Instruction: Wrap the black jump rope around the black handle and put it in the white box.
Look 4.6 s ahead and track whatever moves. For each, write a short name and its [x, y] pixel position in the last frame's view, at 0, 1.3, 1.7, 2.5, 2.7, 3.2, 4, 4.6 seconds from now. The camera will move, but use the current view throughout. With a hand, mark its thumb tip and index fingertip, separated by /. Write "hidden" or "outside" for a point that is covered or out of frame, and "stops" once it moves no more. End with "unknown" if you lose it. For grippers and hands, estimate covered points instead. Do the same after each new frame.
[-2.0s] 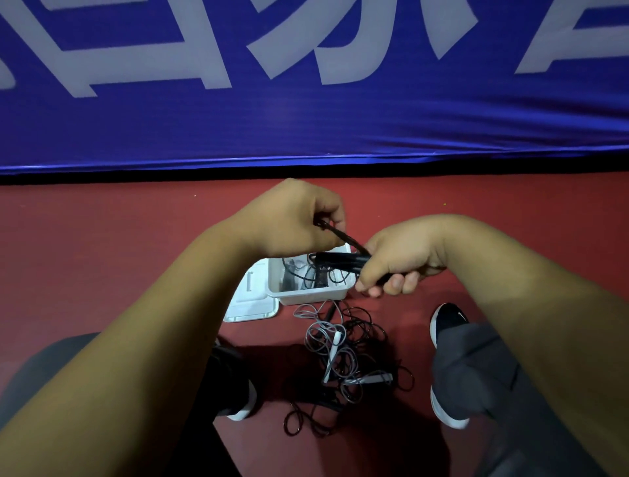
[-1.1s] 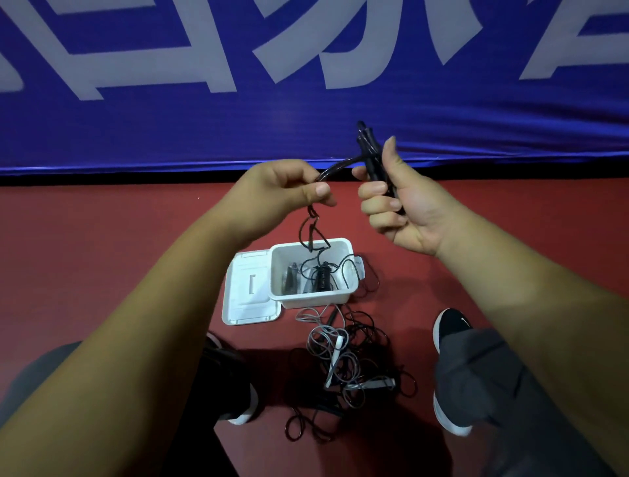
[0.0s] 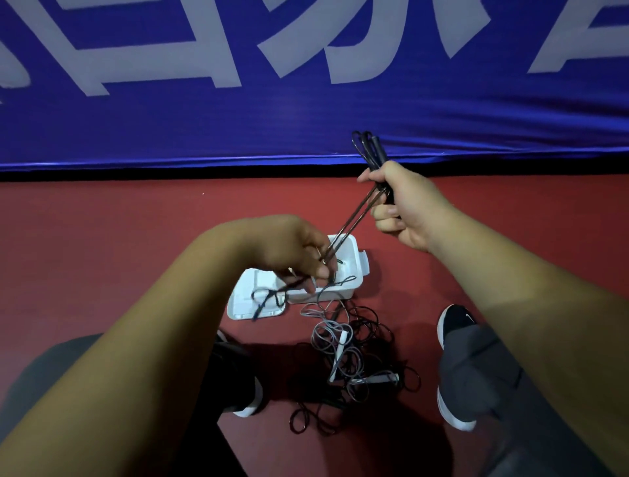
black jump rope with black handles: [379, 172] [341, 192] [329, 208] [338, 202] [352, 182] [369, 182] [333, 210] [338, 217]
left hand: [322, 273]/[327, 269] [313, 195]/[312, 184] [322, 200]/[321, 203] [316, 164]/[320, 187] [340, 204]/[340, 227] [352, 224]/[342, 244] [309, 191]/[313, 196] [312, 189]/[321, 193]
right hand: [370, 178]/[364, 179] [332, 204]/[330, 203] [316, 216]/[338, 225] [329, 220]/[331, 220] [341, 198]/[342, 196] [362, 191]/[363, 195] [329, 228]/[319, 215] [333, 231]/[332, 228]

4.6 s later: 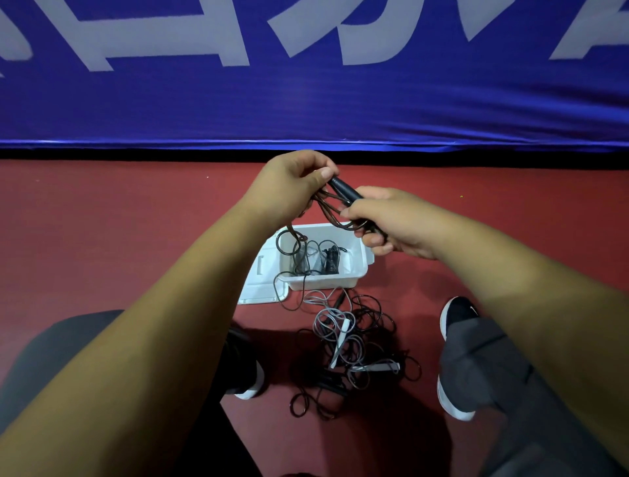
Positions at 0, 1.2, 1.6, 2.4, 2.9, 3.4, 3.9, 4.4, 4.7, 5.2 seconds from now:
black jump rope with black handles: [349, 202] [373, 177] [344, 217] [355, 219] [355, 180] [387, 151] outside outside outside [360, 141]
left hand: [324, 171]/[332, 176] [331, 224]/[330, 242] [312, 213]/[317, 221] [334, 203]/[362, 201] [315, 196]/[303, 212] [329, 231]/[338, 214] outside/[333, 34] outside outside/[351, 39] [327, 75]/[345, 84]
right hand: [343, 216]/[342, 213] [361, 187]/[359, 180] [343, 240]/[362, 240] [356, 242]/[359, 239] [337, 189]/[347, 193] [377, 141]/[376, 165] outside outside outside [343, 141]/[341, 160]

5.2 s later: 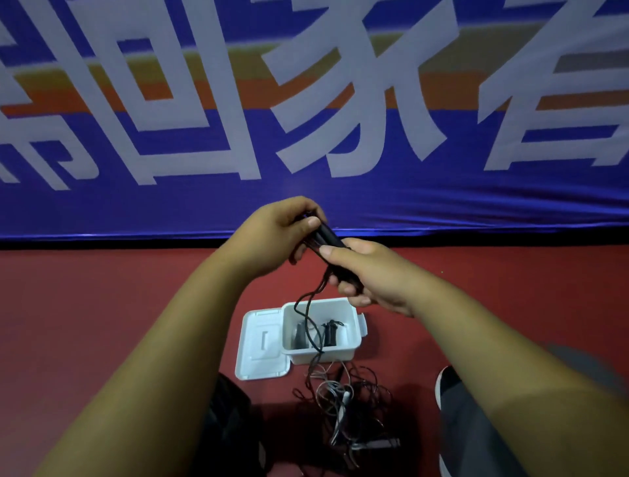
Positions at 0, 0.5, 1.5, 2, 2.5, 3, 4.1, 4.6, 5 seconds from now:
black jump rope with black handles: [332, 251] [332, 266] [357, 248] [351, 251] [334, 287] [340, 316] [355, 252] [358, 245] [340, 257]
left hand: [311, 219]/[321, 224] [308, 243]/[315, 251] [328, 282]/[336, 289] [326, 292]/[336, 297] [324, 274]/[331, 273] [342, 290]/[356, 285] [330, 255]/[340, 266] [332, 271]/[343, 270] [318, 285]/[323, 288]
right hand: [323, 251]/[323, 260] [322, 267]/[326, 270] [350, 253]/[351, 255] [344, 255]/[349, 259] [334, 307]/[342, 302] [345, 337]/[356, 334] [359, 230]/[339, 256] [355, 235]/[345, 247] [338, 268]/[344, 272]

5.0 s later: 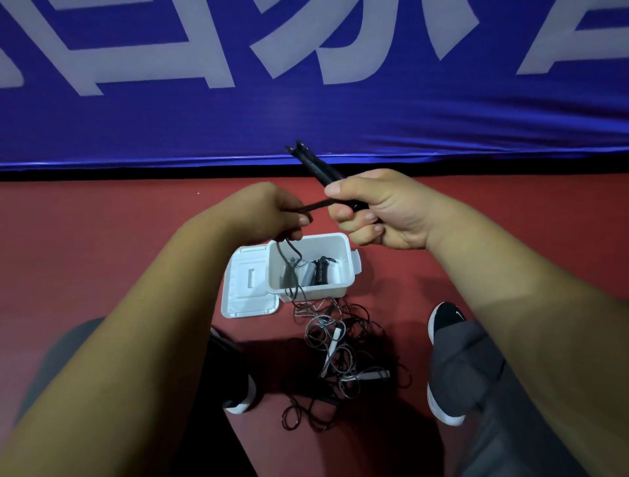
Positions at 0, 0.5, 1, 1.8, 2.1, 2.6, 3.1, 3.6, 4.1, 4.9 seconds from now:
black jump rope with black handles: [332, 180] [322, 252] [348, 223] [363, 173] [351, 171] [333, 221] [335, 238] [341, 217] [339, 205] [354, 201]
left hand: [304, 219]/[310, 222] [316, 203]/[330, 195] [322, 223]/[338, 213] [328, 203]/[341, 202] [315, 225]/[328, 215] [307, 208]/[317, 211] [330, 200]/[338, 196] [315, 204]/[324, 199] [311, 167]/[314, 215] [327, 208]/[330, 237]
right hand: [328, 196]/[337, 200] [328, 277]/[310, 277] [352, 245]/[353, 239] [357, 157]/[359, 178] [340, 179]/[356, 181] [330, 246]/[348, 245] [333, 264]/[338, 257] [338, 237]/[346, 230] [331, 225]/[345, 217] [351, 216]/[361, 205]

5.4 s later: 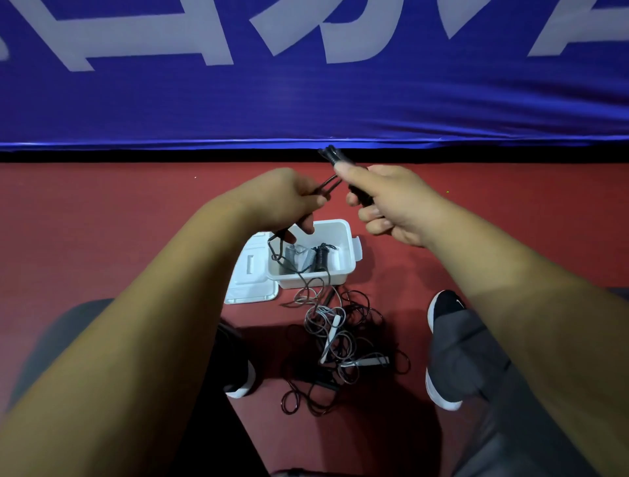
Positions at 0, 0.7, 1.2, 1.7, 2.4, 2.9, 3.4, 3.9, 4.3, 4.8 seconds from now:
black jump rope with black handles: [351, 179] [376, 148] [350, 180] [351, 199] [345, 189] [362, 166] [358, 173] [348, 182] [341, 228] [360, 203]
left hand: [323, 199]/[327, 204] [329, 175]/[334, 172] [321, 144]/[331, 146] [326, 159]/[330, 156] [329, 146]/[325, 155] [334, 185]/[353, 202] [331, 215]/[337, 221] [314, 198]/[313, 211] [326, 176]/[330, 169] [328, 199]/[341, 190]
right hand: [338, 168]/[348, 183] [369, 129]/[374, 150] [326, 185]/[338, 189] [328, 184]/[320, 203] [327, 177]/[331, 195] [349, 160]/[360, 169] [345, 165]/[361, 177] [335, 180]/[347, 193] [335, 245]/[334, 244] [353, 220]/[359, 215]

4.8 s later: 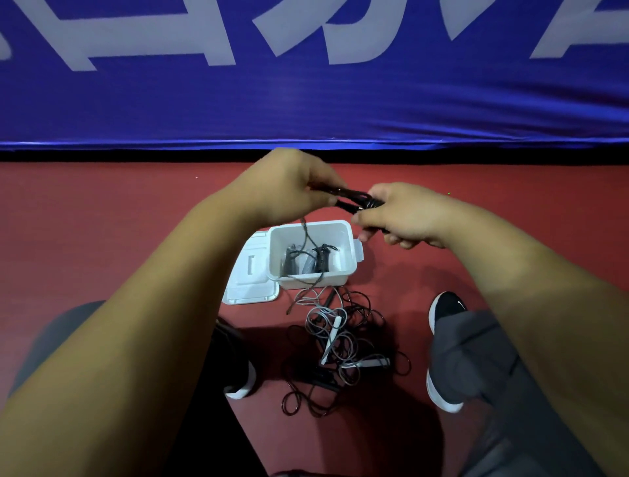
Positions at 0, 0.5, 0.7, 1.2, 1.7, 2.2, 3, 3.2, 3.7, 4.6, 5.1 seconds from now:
black jump rope with black handles: [363, 204] [360, 186] [368, 177] [375, 174] [351, 216] [348, 231] [366, 193] [372, 185] [363, 190] [366, 230] [360, 199]
left hand: [331, 199]/[344, 190] [322, 205]/[322, 214] [338, 190]/[336, 196] [328, 217]/[343, 205] [305, 201]/[320, 203] [337, 193]/[348, 182] [327, 190]/[328, 208] [333, 158]/[344, 186] [332, 217]/[342, 213] [333, 202]/[341, 199] [312, 209]/[312, 219]
right hand: [356, 221]/[361, 216] [347, 158]/[351, 182] [364, 156]/[363, 175] [363, 156]/[365, 172] [335, 215]/[343, 231] [334, 245]/[338, 242] [355, 158]/[352, 185] [363, 156]/[358, 176] [346, 168]/[347, 184] [347, 231]/[357, 239] [346, 198]/[351, 205]

